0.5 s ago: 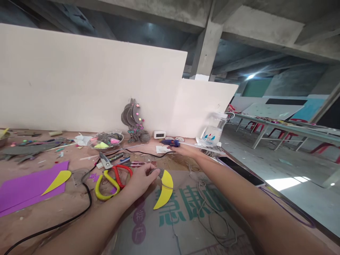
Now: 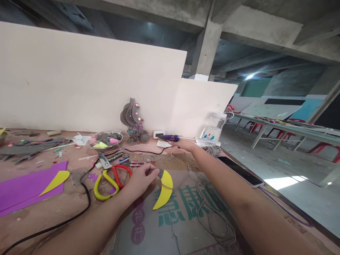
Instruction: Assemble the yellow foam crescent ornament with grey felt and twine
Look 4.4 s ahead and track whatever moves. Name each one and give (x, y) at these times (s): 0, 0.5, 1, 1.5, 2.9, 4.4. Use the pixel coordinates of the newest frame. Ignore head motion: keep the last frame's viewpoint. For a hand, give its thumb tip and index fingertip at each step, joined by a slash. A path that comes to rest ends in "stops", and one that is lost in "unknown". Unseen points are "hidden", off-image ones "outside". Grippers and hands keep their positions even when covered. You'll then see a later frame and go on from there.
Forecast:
blue hot glue gun: (171, 138) (172, 142) (173, 145) (174, 137) (171, 143) (171, 143)

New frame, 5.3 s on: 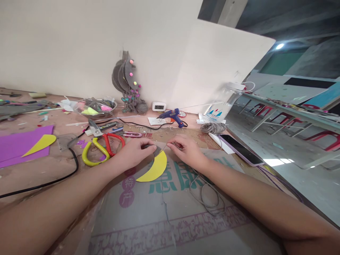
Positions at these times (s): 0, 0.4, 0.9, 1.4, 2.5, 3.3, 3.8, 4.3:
yellow foam and grey felt crescent: (157, 167) (157, 169) (157, 170) (161, 159) (167, 157) stops
left hand: (156, 147)/(156, 152) (157, 149)/(156, 155) (157, 151)/(154, 159) (156, 140)/(153, 147) stops
right hand: (169, 144)/(168, 146) (169, 144)/(168, 146) (167, 145)/(167, 146) (182, 133)/(180, 127) (167, 144)/(170, 152) stops

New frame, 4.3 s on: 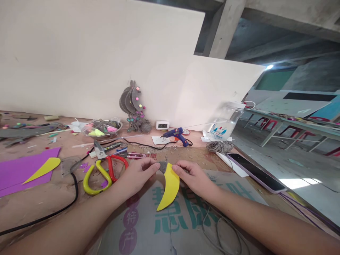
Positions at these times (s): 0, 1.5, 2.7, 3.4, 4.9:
yellow foam and grey felt crescent: (171, 186) (166, 195) (171, 202) (169, 193) (163, 196)
small pink thread snips: (137, 155) (137, 155) (127, 154) (177, 147) (184, 178)
left hand: (160, 163)/(156, 172) (159, 167)/(153, 176) (164, 175)/(164, 180) (161, 167)/(161, 175) (162, 169)/(160, 175)
right hand: (172, 166)/(177, 177) (181, 155)/(177, 150) (134, 158)/(131, 155) (164, 155)/(169, 157) (171, 178)/(170, 183)

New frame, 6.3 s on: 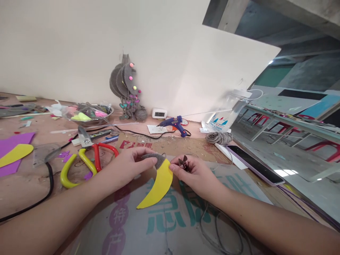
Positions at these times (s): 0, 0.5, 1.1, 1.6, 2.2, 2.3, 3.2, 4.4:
yellow foam and grey felt crescent: (160, 183) (155, 189) (151, 181) (154, 183) (150, 190) stops
small pink thread snips: (184, 164) (183, 172) (186, 149) (182, 171) (191, 162) (185, 157) (172, 163) (172, 166)
left hand: (158, 159)/(157, 162) (158, 159)/(156, 166) (158, 163)/(153, 169) (161, 165)/(155, 173) (161, 168)/(156, 176) (161, 168)/(155, 176) (160, 168)/(155, 174) (162, 169)/(151, 177)
right hand: (171, 165)/(171, 171) (167, 173)/(167, 176) (182, 158)/(179, 151) (169, 175)/(171, 177) (181, 169)/(179, 165) (185, 164)/(177, 155) (177, 166)/(170, 160) (177, 168)/(170, 161)

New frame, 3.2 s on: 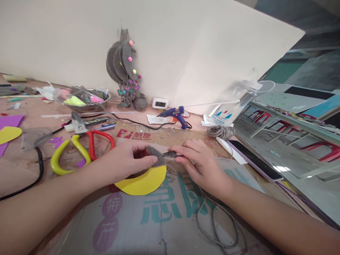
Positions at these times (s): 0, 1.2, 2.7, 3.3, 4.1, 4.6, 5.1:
left hand: (158, 159)/(153, 164) (160, 160)/(148, 168) stops

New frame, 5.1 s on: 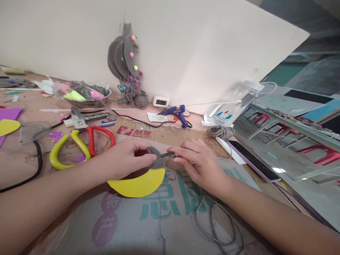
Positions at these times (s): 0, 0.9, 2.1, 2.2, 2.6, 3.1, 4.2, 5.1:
yellow foam and grey felt crescent: (142, 182) (152, 176) (153, 185) (153, 185) (152, 186) (153, 186) (142, 193) (141, 194)
small pink thread snips: (169, 155) (181, 162) (180, 168) (179, 168) (179, 167) (180, 167) (168, 162) (168, 163)
right hand: (176, 158)/(169, 151) (169, 166)/(167, 163) (167, 171)/(168, 175) (167, 171)/(168, 174) (167, 171)/(168, 175) (166, 170)/(169, 174) (174, 164)/(166, 156) (173, 164)/(166, 156)

